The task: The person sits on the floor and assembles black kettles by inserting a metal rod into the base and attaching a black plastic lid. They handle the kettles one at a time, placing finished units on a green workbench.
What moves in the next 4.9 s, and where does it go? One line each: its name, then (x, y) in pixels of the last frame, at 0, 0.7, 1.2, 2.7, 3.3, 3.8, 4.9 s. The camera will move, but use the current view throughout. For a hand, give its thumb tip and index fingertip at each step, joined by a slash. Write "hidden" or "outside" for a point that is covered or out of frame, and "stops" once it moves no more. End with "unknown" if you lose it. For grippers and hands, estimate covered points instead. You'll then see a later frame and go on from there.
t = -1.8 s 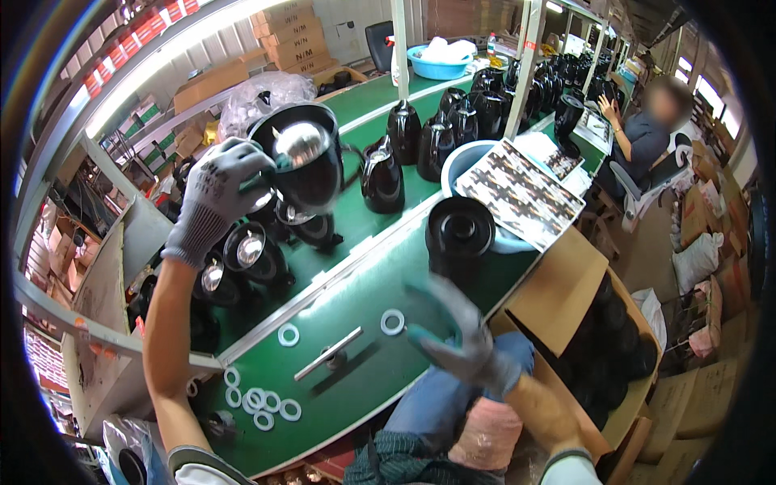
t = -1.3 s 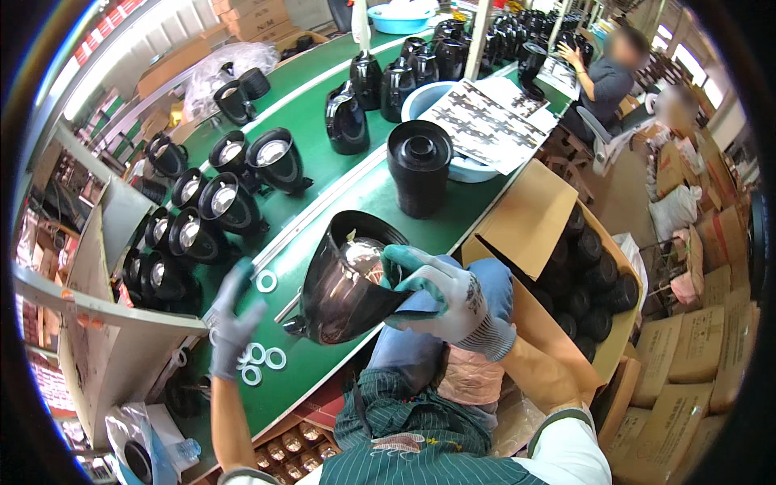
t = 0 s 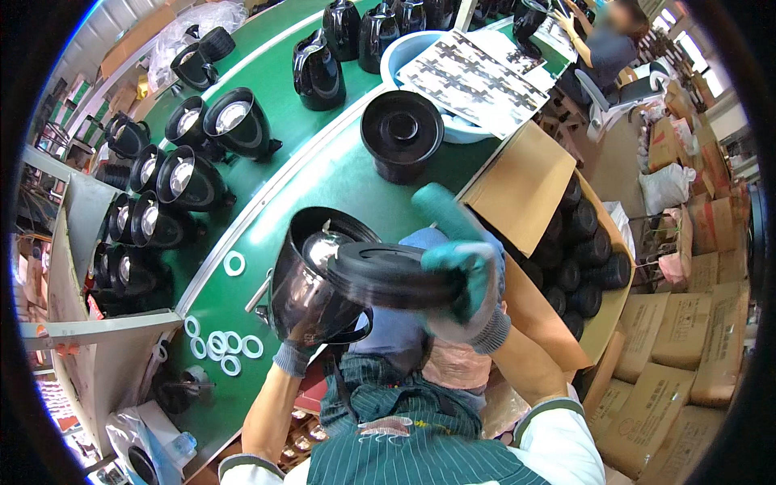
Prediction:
black kettle: (318, 279) (340, 319) (349, 313) (371, 336) (379, 338) (463, 362) (422, 378)
round black plastic lid: (394, 275) (413, 325) (425, 307) (457, 323) (464, 325) (466, 329) hidden
metal T-handle wrench: (259, 295) (259, 295) (259, 295) (259, 295) (259, 295) (259, 295) (437, 362)
left hand: (305, 296)/(329, 281) (352, 330)/(360, 294) (374, 345)/(386, 300) (308, 317)/(304, 294) (310, 317)/(303, 288) (357, 340)/(363, 319) (430, 344)/(447, 317)
right hand: (403, 310)/(424, 260) (429, 395)/(446, 352) (441, 381)/(458, 337) (462, 386)/(454, 273) (470, 346)/(447, 274) (478, 346)/(464, 291) (491, 350)/(456, 358)

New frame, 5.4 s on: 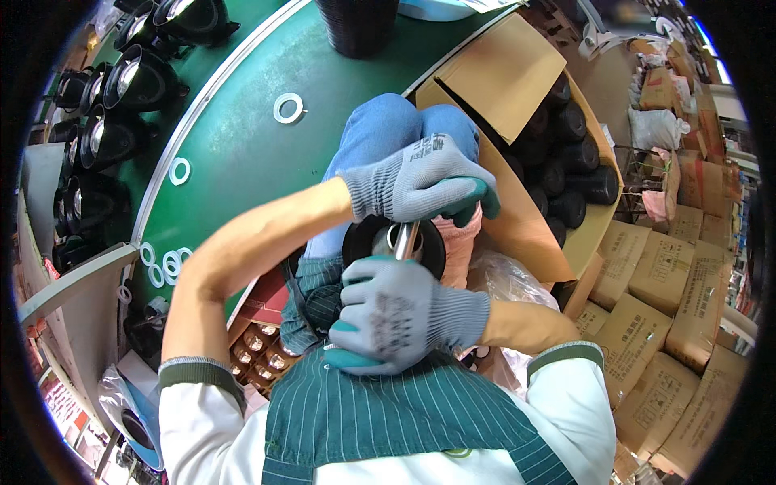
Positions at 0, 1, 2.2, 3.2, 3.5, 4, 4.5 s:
black kettle: (390, 257) (271, 126) outside stops
black kettle: (194, 17) (194, 17) (197, 2) (237, 170) (261, 148) (265, 166) (281, 198)
round black plastic lid: outside outside outside outside outside (307, 86) (350, 172)
metal T-handle wrench: (405, 240) (202, 194) stops
left hand: (481, 189)/(483, 208) (269, 206)/(217, 160) (202, 22)/(193, 8) (217, 178)/(198, 144) (251, 176)/(251, 146) (269, 176)/(277, 145) (297, 207)/(312, 175)
right hand: (351, 365)/(348, 332) (373, 76)/(339, 82) (250, 11)/(269, 6) (309, 182)/(309, 140) outside (314, 138)/(321, 44) (388, 277)/(403, 190)

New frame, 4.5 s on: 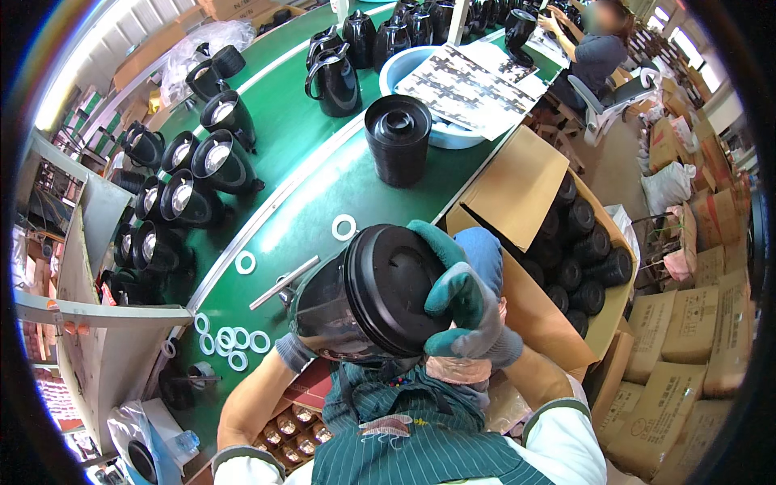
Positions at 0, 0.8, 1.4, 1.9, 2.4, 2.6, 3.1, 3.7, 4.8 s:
black kettle: (339, 303) (359, 288) (384, 302) (388, 286) (382, 292) (368, 285) (377, 296) (421, 306) (374, 277)
round black plastic lid: (396, 289) (424, 268) (448, 287) (454, 272) (452, 275) (439, 272) (450, 281) (503, 299) (471, 268)
left hand: (352, 311)/(364, 288) (297, 277)/(300, 261) (317, 289)/(322, 274) (324, 277)/(326, 250) (324, 275)/(324, 247) (309, 266)/(306, 244) (318, 279)/(310, 254) (375, 309)/(385, 255) (319, 283)/(295, 231)
right hand: (420, 355)/(430, 301) (436, 265)/(427, 255) (436, 279)/(424, 254) (466, 279)/(448, 232) (467, 293)/(446, 230) (452, 315)/(447, 240) (447, 296)/(438, 255) (471, 289)/(465, 261) (458, 321)/(464, 231)

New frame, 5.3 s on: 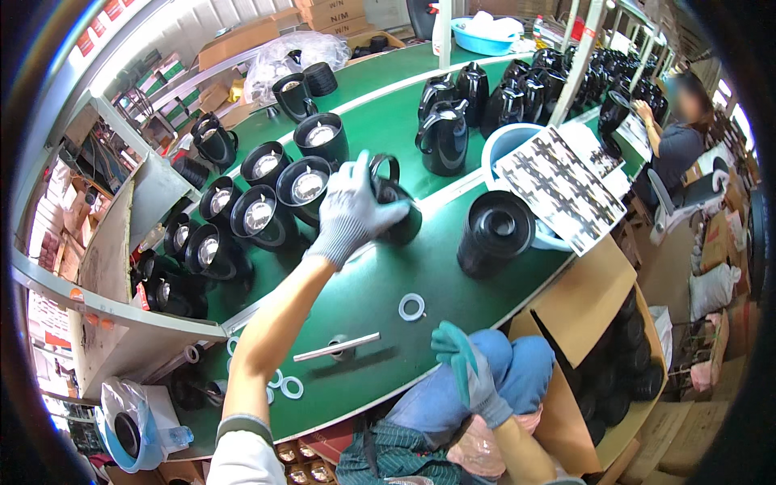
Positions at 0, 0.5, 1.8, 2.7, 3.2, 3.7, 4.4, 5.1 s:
black kettle: (392, 210) (406, 146) stops
black kettle: (321, 139) (334, 140) (396, 384) (390, 344) (390, 381) (391, 392) (390, 384) (415, 418)
round black plastic lid: (501, 223) (501, 223) (501, 223) (484, 274) (467, 400) (472, 417) (470, 406) (483, 407)
left hand: (404, 206)/(364, 153) (346, 143)/(342, 126) (357, 380)/(341, 357) (382, 366)/(386, 345) (394, 386)/(409, 366) (386, 397)/(402, 376) (342, 382)/(349, 359) (361, 390)/(371, 373)
right hand: (457, 357)/(452, 324) (456, 366)/(450, 333) (441, 390)/(450, 356) (495, 285)/(517, 254) (464, 469)/(491, 426) (466, 479)/(503, 386) (455, 430)/(490, 367) (487, 433)/(497, 358)

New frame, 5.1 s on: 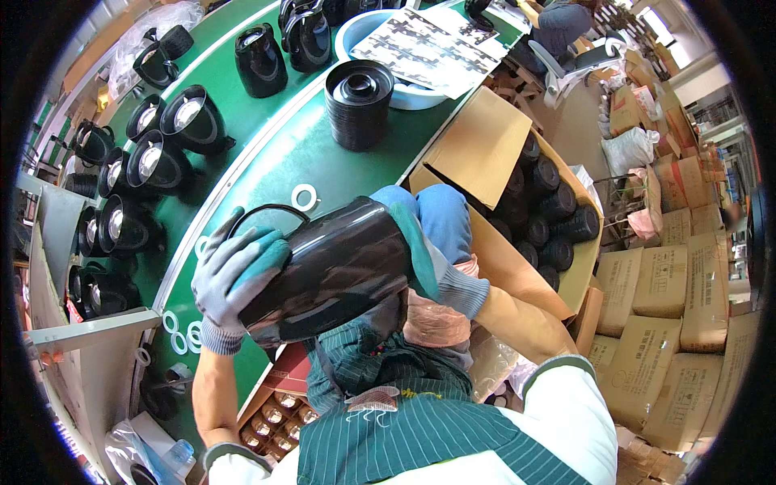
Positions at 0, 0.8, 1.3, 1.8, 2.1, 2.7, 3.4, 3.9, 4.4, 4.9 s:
black kettle: (325, 270) (325, 267) (353, 258) (382, 266) (363, 271) (342, 201) (271, 75) (269, 59) stops
black kettle: (195, 120) (195, 120) (195, 120) (195, 120) (195, 120) (195, 120) (195, 120) (195, 120) (215, 112) (300, 220)
round black plastic lid: (395, 240) (424, 259) (454, 237) (504, 285) (456, 295) hidden hidden hidden hidden hidden
left hand: (268, 273)/(268, 247) (273, 262)/(283, 247) (267, 250)/(265, 223) (275, 257)/(308, 240) (257, 249)/(293, 229) (271, 233)/(243, 184) (274, 87)/(267, 63) (257, 63)/(247, 33) (215, 134)/(211, 113) (234, 258)/(205, 208)
right hand: (408, 257)/(387, 186) (427, 340)/(434, 231) (457, 243)/(432, 188) (460, 346)/(486, 237) (424, 347)/(438, 291) (385, 227)/(358, 199) (397, 209)/(364, 224) (392, 221)/(367, 227) (382, 223)/(360, 214) (337, 248)/(327, 189)

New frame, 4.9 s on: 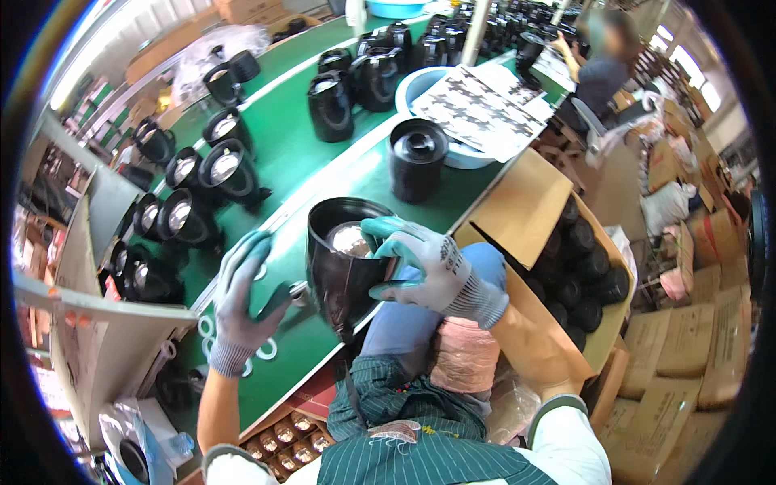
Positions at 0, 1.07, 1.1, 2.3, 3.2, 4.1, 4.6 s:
black kettle: (348, 264) (343, 256) (344, 255) (371, 318) (379, 304) (390, 289) (388, 295)
round black plastic lid: (418, 142) (408, 146) (409, 144) (469, 310) (469, 279) (476, 271) (475, 273)
left hand: (284, 289)/(266, 241) (346, 245)/(338, 224) (347, 246)/(339, 224) (376, 332)/(387, 303) (324, 289)/(323, 271) (340, 277)/(339, 255) (347, 283)/(338, 256)
right hand: (379, 294)/(376, 243) (418, 129)/(429, 132) (422, 125)/(432, 130) (456, 376)/(463, 291) (461, 323)/(460, 244) (468, 278)/(463, 231) (472, 266)/(451, 228)

